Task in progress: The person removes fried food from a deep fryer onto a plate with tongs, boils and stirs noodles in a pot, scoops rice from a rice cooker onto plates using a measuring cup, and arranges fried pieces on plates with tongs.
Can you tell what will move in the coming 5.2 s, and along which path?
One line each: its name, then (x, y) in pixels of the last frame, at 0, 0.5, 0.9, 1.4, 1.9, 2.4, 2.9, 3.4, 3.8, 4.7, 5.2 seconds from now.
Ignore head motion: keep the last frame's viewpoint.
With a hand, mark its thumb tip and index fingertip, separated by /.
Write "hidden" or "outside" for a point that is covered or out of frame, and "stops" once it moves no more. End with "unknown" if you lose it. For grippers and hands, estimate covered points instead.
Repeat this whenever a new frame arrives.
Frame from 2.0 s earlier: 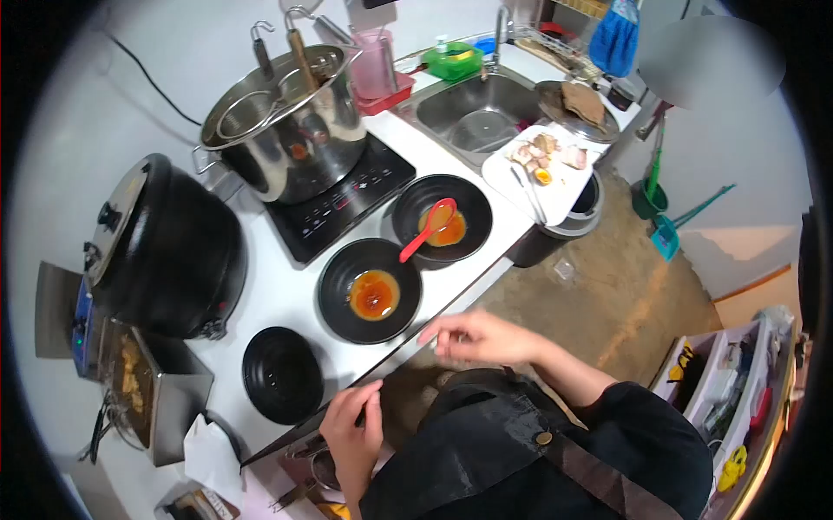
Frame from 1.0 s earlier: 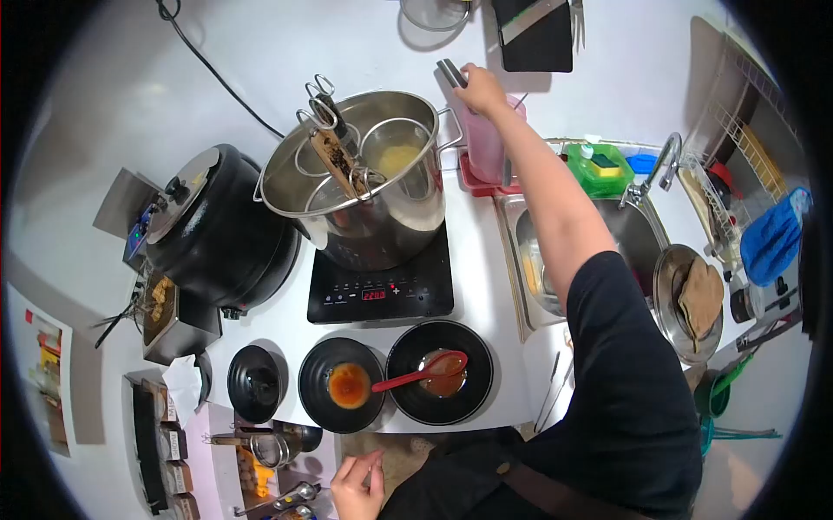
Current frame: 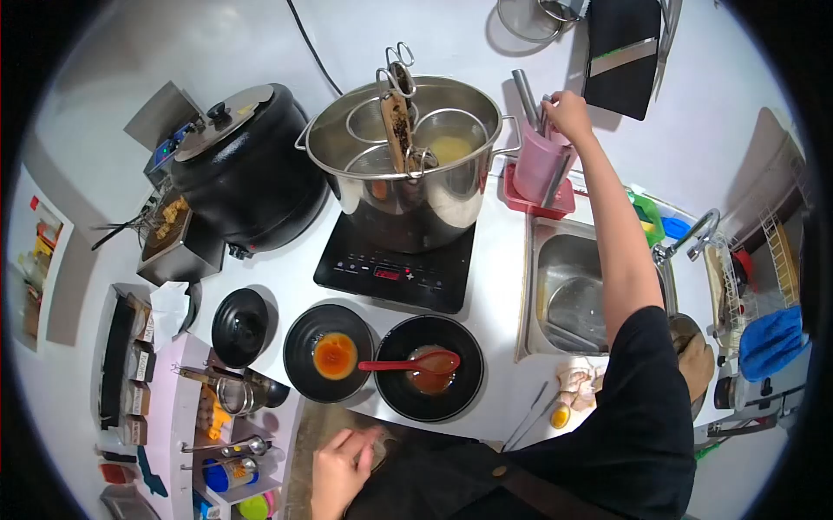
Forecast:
small metal tongs: (547, 114) (592, 127) (245, 412) (231, 505) (66, 291) (146, 204) (165, 204) (172, 199) (155, 205) (155, 205) (83, 218)
small black plate: (184, 305) (184, 305) (184, 305) (184, 305) (184, 305) (184, 305) (184, 305) (184, 305) (181, 304) (162, 288) (158, 268)
white paper towel: (168, 312) (168, 312) (168, 312) (168, 312) (168, 312) (168, 312) (168, 312) (168, 312) (167, 313) (141, 302) (135, 281)
golden fried patty: hidden hidden hidden hidden hidden hidden hidden hidden hidden (155, 214) (90, 217)
left hand: (368, 446)/(375, 434) (372, 450)/(377, 439) (266, 462)/(295, 447) (233, 505)/(239, 508) (68, 317)/(67, 305) (141, 200)/(143, 199) (159, 204)/(161, 208) (163, 198)/(167, 199) (145, 204)/(149, 204) (150, 204)/(154, 203) (75, 229)/(80, 220)
right hand: (544, 104)/(549, 104) (592, 135)/(596, 116) (311, 493)/(301, 496) (212, 487)/(196, 481) (173, 410)/(165, 400) (191, 359)/(185, 349) (178, 359)/(174, 350) (169, 350)/(168, 342) (179, 316)/(190, 300) (155, 315)/(173, 275) (147, 293)/(170, 256)

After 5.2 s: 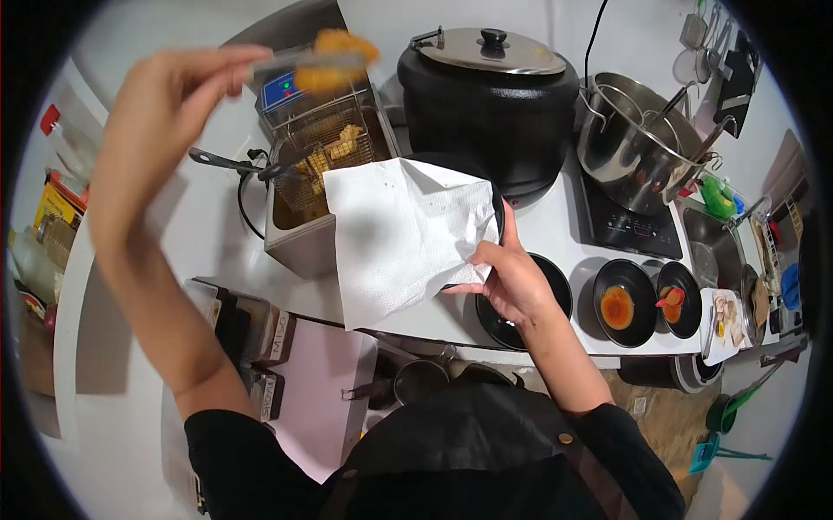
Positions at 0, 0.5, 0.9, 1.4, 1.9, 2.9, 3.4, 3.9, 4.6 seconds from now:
small metal tongs: (297, 62) (361, 261) (367, 270) (283, 127) (297, 124) (283, 7) (294, 81) (304, 128) (321, 133)
small black plate: (432, 218) (424, 237) (420, 236) (427, 250) (441, 236) (425, 211) (414, 218) (452, 224) (457, 218)
white paper towel: (406, 237) (412, 269) (408, 261) (419, 273) (434, 253) (415, 228) (397, 229) (443, 233) (450, 225)
golden fried patty: (335, 62) (408, 270) (403, 266) (418, 284) (432, 268) (411, 243) (398, 248) hidden hidden
golden fried patty: hidden hidden hidden hidden (316, 139) (307, 24) (394, 211) (435, 247) (440, 242)
left hand: (245, 83)/(265, 69) (316, 290)/(337, 267) (315, 293)/(336, 265) (268, 125)/(271, 116) (284, 121)/(287, 115) (244, 13)/(244, 9) (290, 201)/(315, 175) (293, 119)/(295, 113) (309, 122)/(310, 118)
right hand: (474, 254)/(489, 195) (473, 281)/(485, 213) (470, 281)/(484, 210) (476, 294)/(487, 227) (487, 283)/(493, 220) (466, 253)/(477, 198) (457, 254)/(474, 200) (494, 277)/(508, 215) (495, 267)/(509, 212)

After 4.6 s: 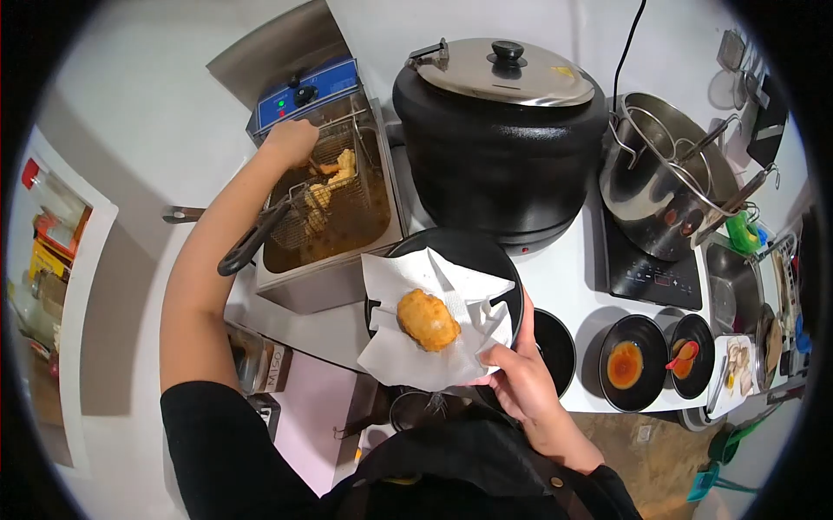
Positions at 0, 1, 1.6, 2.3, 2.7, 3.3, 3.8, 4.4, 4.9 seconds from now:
small metal tongs: (314, 165) (284, 383) (348, 372) (314, 341) (177, 227) (295, 139) (213, 143) (245, 375) (377, 372)
small black plate: (446, 302) (338, 360) (386, 340) (397, 335) stops
white paper towel: (433, 318) (334, 382) (379, 353) (386, 344) stops
golden fried patty: (428, 320) (328, 389) (356, 373) (346, 337) (240, 216) (317, 155) hidden hidden hidden
golden fried patty: (329, 169) (305, 374) (391, 347) stops
wire fryer basket with black handle: (325, 190) (325, 190) (325, 190) (325, 190) (325, 190) (325, 190) (325, 190) (301, 197) (330, 204)
long-handled metal utensil: (185, 214) (185, 214) (185, 214) (185, 214) (185, 214) (185, 214) (185, 214) (185, 214) (204, 240)
left hand: (300, 153)/(301, 148) (252, 417)/(250, 407) (317, 395)/(325, 379) (286, 361)/(293, 355) (124, 283)/(141, 267) (273, 133)/(263, 141) (180, 163)/(181, 163) (250, 382)/(253, 371) (275, 305)/(248, 296)
right hand: (486, 356)/(512, 282) (378, 397)/(373, 331) (409, 381)/(424, 327) (415, 373)/(432, 328) (428, 382)/(461, 330) (513, 438)/(495, 434) (246, 231)/(252, 260) (245, 243)/(238, 271) (329, 289)/(322, 313)

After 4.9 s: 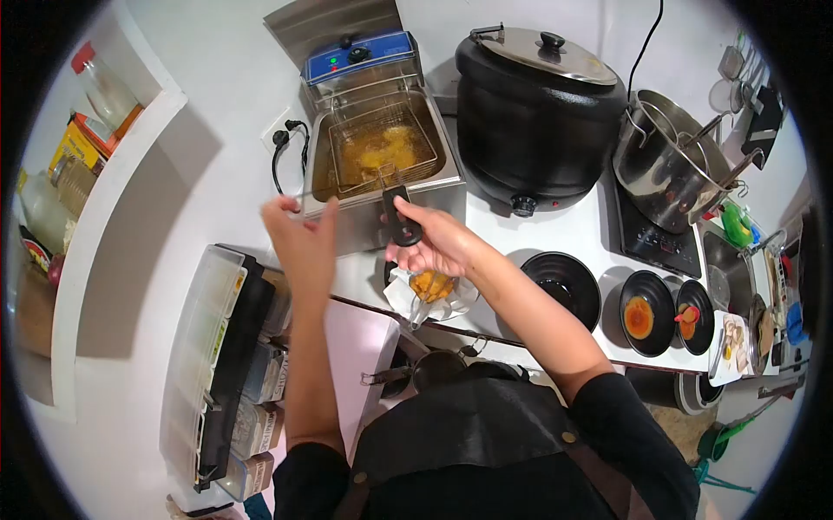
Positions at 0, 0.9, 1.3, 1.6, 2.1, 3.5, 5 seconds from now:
long-handled metal utensil: (288, 141) (314, 183) (322, 184) (375, 167) stops
metal chopsticks: hidden hidden hidden hidden hidden (702, 161) (706, 98)
left hand: (342, 214)/(313, 203) (256, 164)/(261, 163) (307, 168)/(280, 167) (343, 326)/(276, 331) (554, 481)/(507, 481) (703, 170)/(698, 171) (713, 99)/(706, 106)
right hand: (402, 201)/(386, 227) (597, 399)/(582, 385) (737, 283)/(734, 276) (741, 174)/(738, 169) (720, 142)/(719, 141) (740, 151)/(760, 139) (738, 155)/(736, 139)

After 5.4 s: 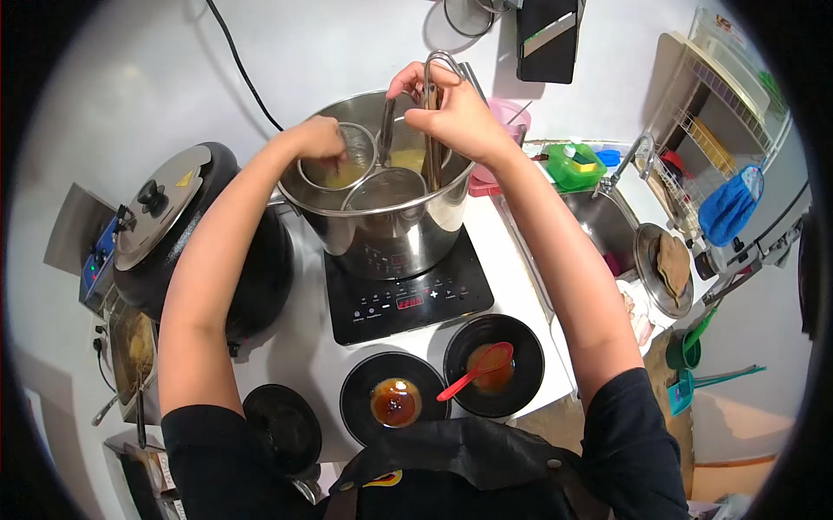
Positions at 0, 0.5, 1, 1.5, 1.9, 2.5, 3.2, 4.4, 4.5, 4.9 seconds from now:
metal chopsticks: (337, 166) (341, 172) (340, 174) (373, 138) (399, 112) (414, 147) (362, 68) hidden hidden (532, 62)
left hand: (341, 143)/(344, 149) (345, 153)/(348, 157) (336, 152)/(341, 160) (404, 127)/(406, 123) (411, 123)/(402, 125) (415, 122)/(417, 121) (353, 43)/(356, 58) outside unknown
right hand: (413, 114)/(396, 97) (416, 112)/(394, 77) (415, 108)/(410, 83) (419, 103)/(422, 83) (416, 105)/(419, 86) (413, 106)/(419, 89) (409, 106)/(419, 91) (464, 182)/(483, 135) unknown

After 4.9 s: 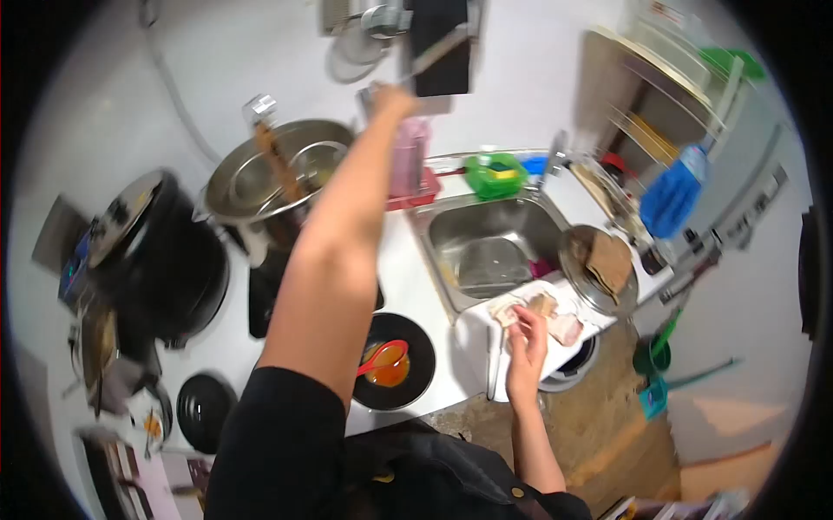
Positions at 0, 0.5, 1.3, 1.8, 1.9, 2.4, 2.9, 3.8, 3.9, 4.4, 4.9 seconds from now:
left hand: (429, 104)/(399, 102) (299, 454)/(302, 409) outside outside outside outside unknown
right hand: (511, 326)/(513, 310) (405, 361)/(402, 345) outside unknown

